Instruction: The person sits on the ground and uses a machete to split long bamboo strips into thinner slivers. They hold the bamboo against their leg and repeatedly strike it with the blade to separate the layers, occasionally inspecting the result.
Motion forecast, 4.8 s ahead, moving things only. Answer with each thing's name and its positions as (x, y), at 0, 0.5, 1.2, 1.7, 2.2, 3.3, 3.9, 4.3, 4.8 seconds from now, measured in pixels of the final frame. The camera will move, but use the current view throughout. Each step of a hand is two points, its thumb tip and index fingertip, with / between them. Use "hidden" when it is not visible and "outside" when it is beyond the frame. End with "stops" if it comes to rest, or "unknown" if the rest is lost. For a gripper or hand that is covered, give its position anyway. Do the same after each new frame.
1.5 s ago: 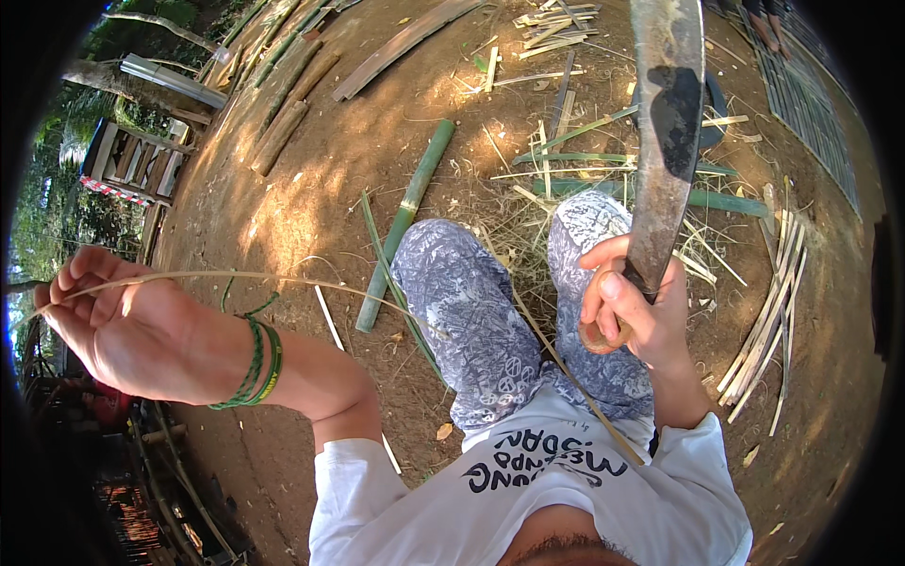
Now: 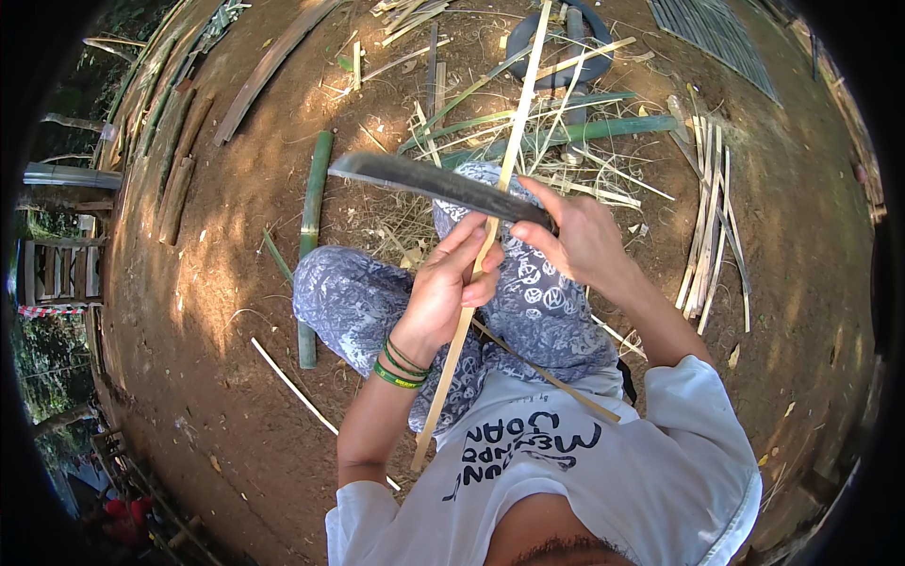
machete with wooden handle: (450, 188) (448, 228) (450, 225) (450, 245) (452, 248) (459, 235) (458, 253) (462, 246) (533, 139)
pale shaved bamboo strip: (491, 233) (491, 244) (495, 239) (492, 238) (491, 241) (502, 233) (493, 247) (488, 260) (490, 327)
left hand: (479, 235)/(489, 202) (482, 258)/(498, 247) (484, 248)/(504, 235) (479, 259)/(493, 228) (474, 284)/(487, 253) (484, 273)/(501, 254) (472, 310)/(480, 275) (462, 352)/(468, 315) (453, 411)/(462, 380)
right hand: (511, 232)/(530, 182) (503, 258)/(527, 186) (507, 262)/(530, 193) (504, 270)/(528, 191) (504, 277)/(531, 191) (514, 267)/(541, 187) (510, 280)/(538, 190) (513, 276)/(542, 190) (571, 200)/(585, 173)

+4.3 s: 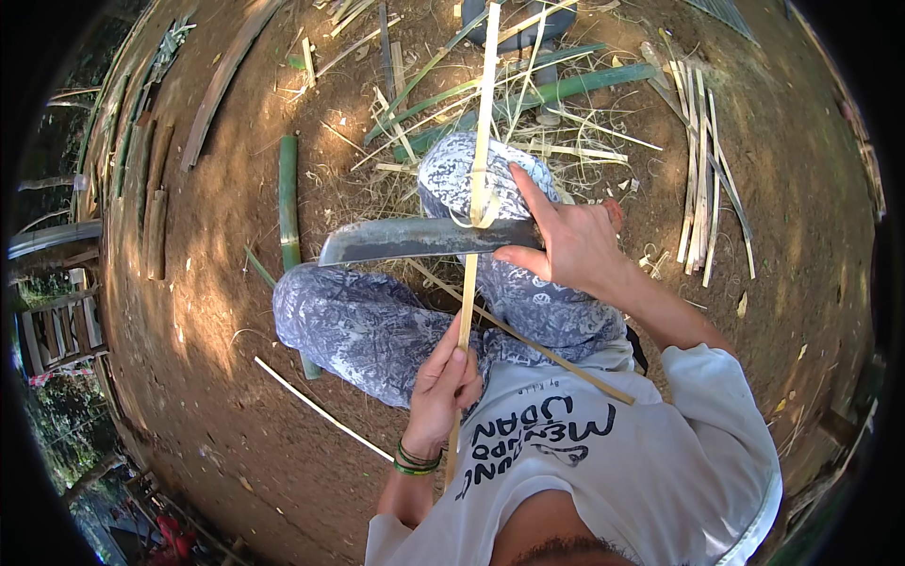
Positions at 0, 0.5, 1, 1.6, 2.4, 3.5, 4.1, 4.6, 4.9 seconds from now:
machete with wooden handle: (441, 239) (502, 107) (442, 234) (454, 201) (441, 249) (446, 239) (447, 236) (448, 242) (452, 254)
pale shaved bamboo strip: (472, 248) (487, 316) (491, 215) (492, 234) (486, 226) (486, 227) (485, 241) (479, 269) (476, 287)
left hand: (460, 351)/(461, 310) (462, 410)/(467, 375) (480, 244)/(484, 201) (476, 282)/(483, 241) (467, 253)/(482, 208) (476, 266)/(494, 260) (474, 272)/(486, 241) (469, 328)/(471, 288) (466, 354)/(465, 316)
right hand: (502, 262)/(520, 164) (554, 169)/(565, 136) (510, 266)/(525, 173) (516, 245)/(537, 164) (507, 271)/(525, 171) (511, 266)/(535, 176) (509, 264)/(528, 170) (509, 273)/(531, 174) (508, 275)/(536, 176)

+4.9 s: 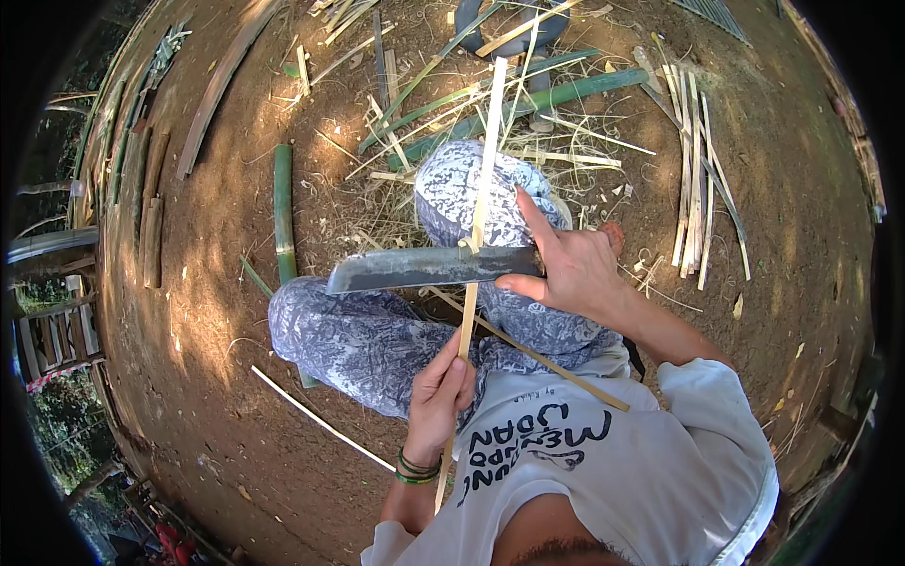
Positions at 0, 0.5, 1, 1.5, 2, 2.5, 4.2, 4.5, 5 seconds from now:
machete with wooden handle: (445, 266) (448, 267) (456, 255) (466, 263) (710, 44) (448, 293) (450, 238) (632, 53) (477, 77)
pale shaved bamboo strip: (470, 297) (466, 328) (462, 355) (468, 370) (470, 369) (471, 275) (477, 336) (453, 380) (455, 321)
left hand: (461, 364)/(460, 326) (456, 398)/(454, 362) (450, 427)/(450, 393) (451, 452)/(450, 422) (454, 446)/(455, 419) (466, 324)/(467, 286) (474, 347)/(477, 342) (453, 399)/(460, 397) (454, 339)/(463, 327)
right hand: (501, 286)/(528, 186) (504, 288)/(531, 189) (511, 288)/(541, 187) (522, 284)/(550, 186) (721, 95)/(691, 90) (507, 308)/(516, 210) (507, 263)/(527, 175) (646, 112)/(631, 109) (480, 173)/(480, 174)

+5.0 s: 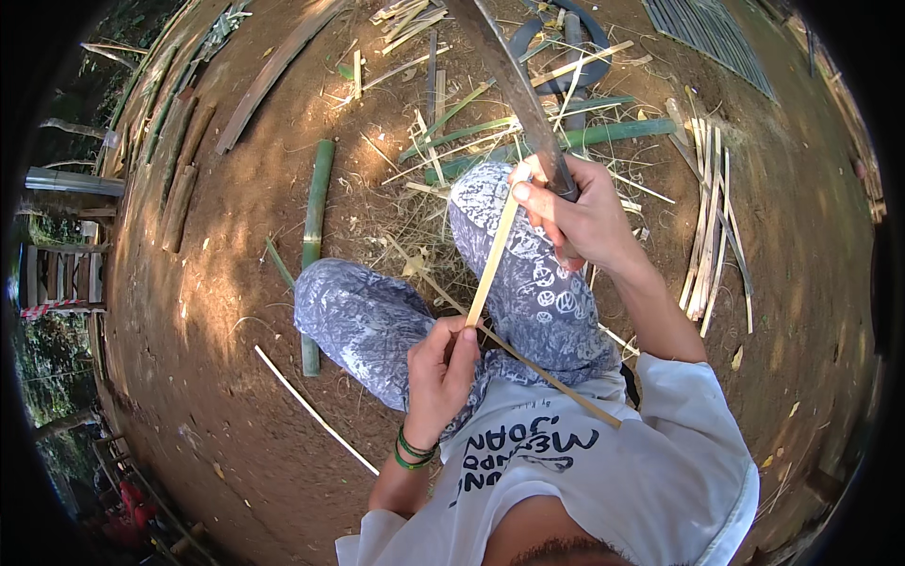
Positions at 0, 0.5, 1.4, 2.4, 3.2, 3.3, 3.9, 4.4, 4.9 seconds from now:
machete with wooden handle: (526, 106) (651, 7) (520, 61) (516, 84) (532, 86) (520, 83) (519, 24) (503, 56) (519, 62)
pale shaved bamboo strip: (472, 318) (385, 181) (248, 404) (309, 378) stops
thin bamboo strip with green back: (502, 342) (502, 342) (502, 342) (502, 342) (406, 283) (377, 270) (113, 327) (297, 349) (311, 364)
left hand: (468, 335)/(478, 326) (350, 347)/(364, 340) (246, 397)/(251, 385) (325, 325)/(316, 319) (430, 284)/(426, 263) (391, 257)/(385, 233) (134, 320)/(116, 292) (336, 370)/(331, 365) (341, 415)/(329, 418)
right hand: (517, 186)/(516, 189) (619, 29)/(588, 28) (514, 80)/(485, 85) (515, 99)/(486, 101) (522, 110)/(496, 108) (509, 109)/(488, 109) (521, 71)/(480, 71) (511, 83)/(483, 87) (519, 78)/(497, 82)

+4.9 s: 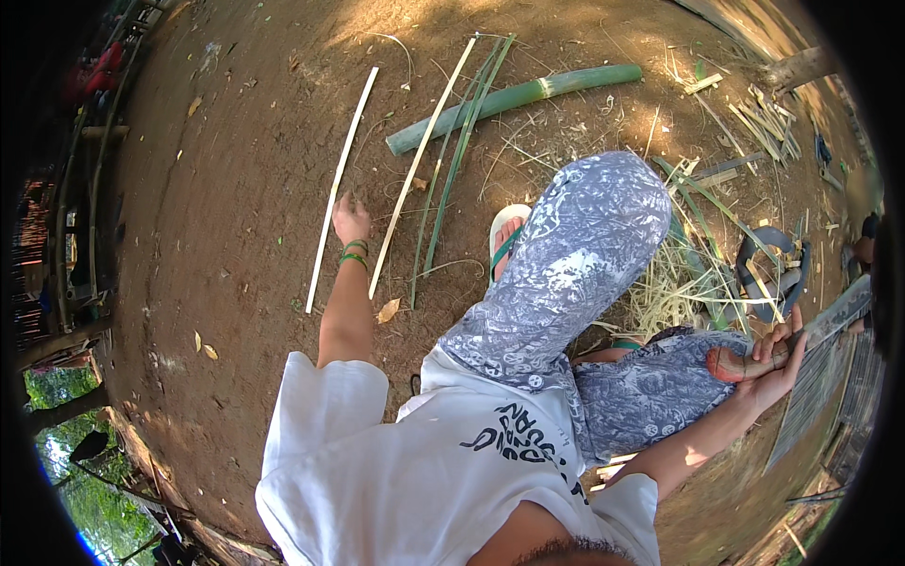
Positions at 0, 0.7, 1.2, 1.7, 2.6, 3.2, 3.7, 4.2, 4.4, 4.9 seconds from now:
machete with wooden handle: (812, 331) (803, 328) (810, 318) (808, 320) (851, 193) (833, 244) (839, 257) hidden hidden hidden
pale shaved bamboo strip: (414, 167) (414, 167) (414, 167) (423, 176) (820, 188) (776, 233) (726, 102) hidden hidden (816, 123)
pale flat bamboo strip: (335, 188) (350, 174) (411, 156) (422, 171) (873, 262) (858, 368) (869, 260) hidden hidden hidden
left hand: (357, 202)/(346, 191) (339, 251)/(335, 249) (381, 216)/(379, 215) (403, 224)/(403, 220) (539, 269)/(546, 257) (761, 213)/(784, 150) unknown
right hand: (804, 336)/(794, 305) (802, 328)/(793, 300) (800, 326)/(792, 297) (799, 329)/(791, 298) (852, 202)/(805, 159) (798, 244)/(773, 231) (798, 235)/(785, 231) unknown

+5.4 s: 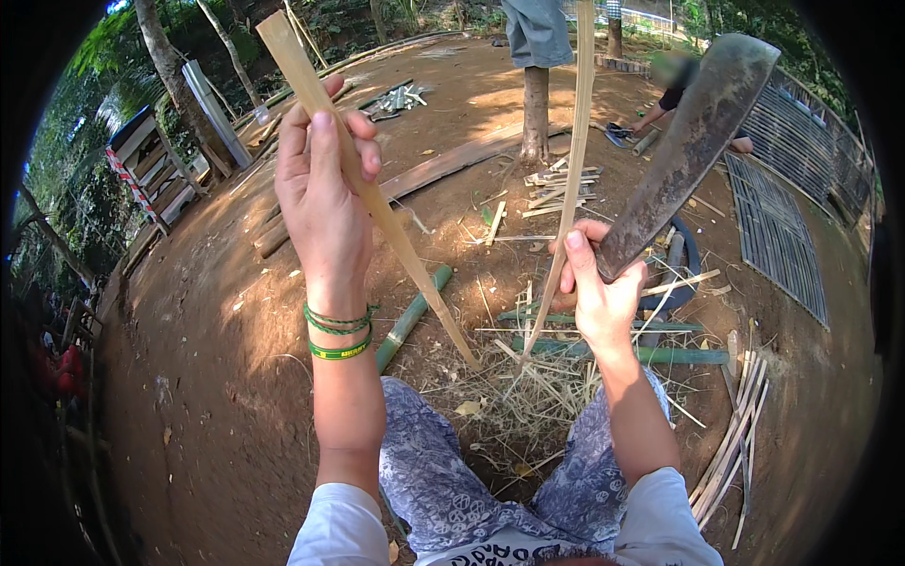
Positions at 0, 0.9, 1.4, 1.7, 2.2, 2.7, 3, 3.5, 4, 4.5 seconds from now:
machete with wooden handle: (672, 177) (515, 223) (504, 229) (497, 226) (499, 229) (493, 222) (494, 217) (502, 208) (533, 214) (508, 215)
pale shaved bamboo strip: (375, 205) (454, 266) (454, 272) (454, 269) (456, 279) (452, 273) (453, 269) (436, 267) (470, 259) (474, 279)
pale flat bamboo strip: (571, 198) (458, 266) (458, 271) (457, 273) (459, 281) (457, 275) (458, 271) (442, 269) (474, 256) (479, 276)
left hand: (319, 115)/(334, 81) (404, 208)/(431, 173) (410, 212)/(444, 182) (409, 210)/(440, 178) (412, 218)/(444, 187) (427, 218)/(450, 189) (424, 213)/(436, 185) (405, 214)/(421, 184) (482, 269)/(480, 241) (483, 290)/(483, 264)
right hand: (571, 235)/(563, 232) (478, 292)/(474, 296) (476, 296)/(475, 298) (474, 296)/(473, 297) (473, 299)/(472, 299) (472, 296)/(471, 299) (473, 296)/(474, 299) (477, 289)/(479, 285) (594, 266)/(507, 230) (584, 282)/(501, 259)

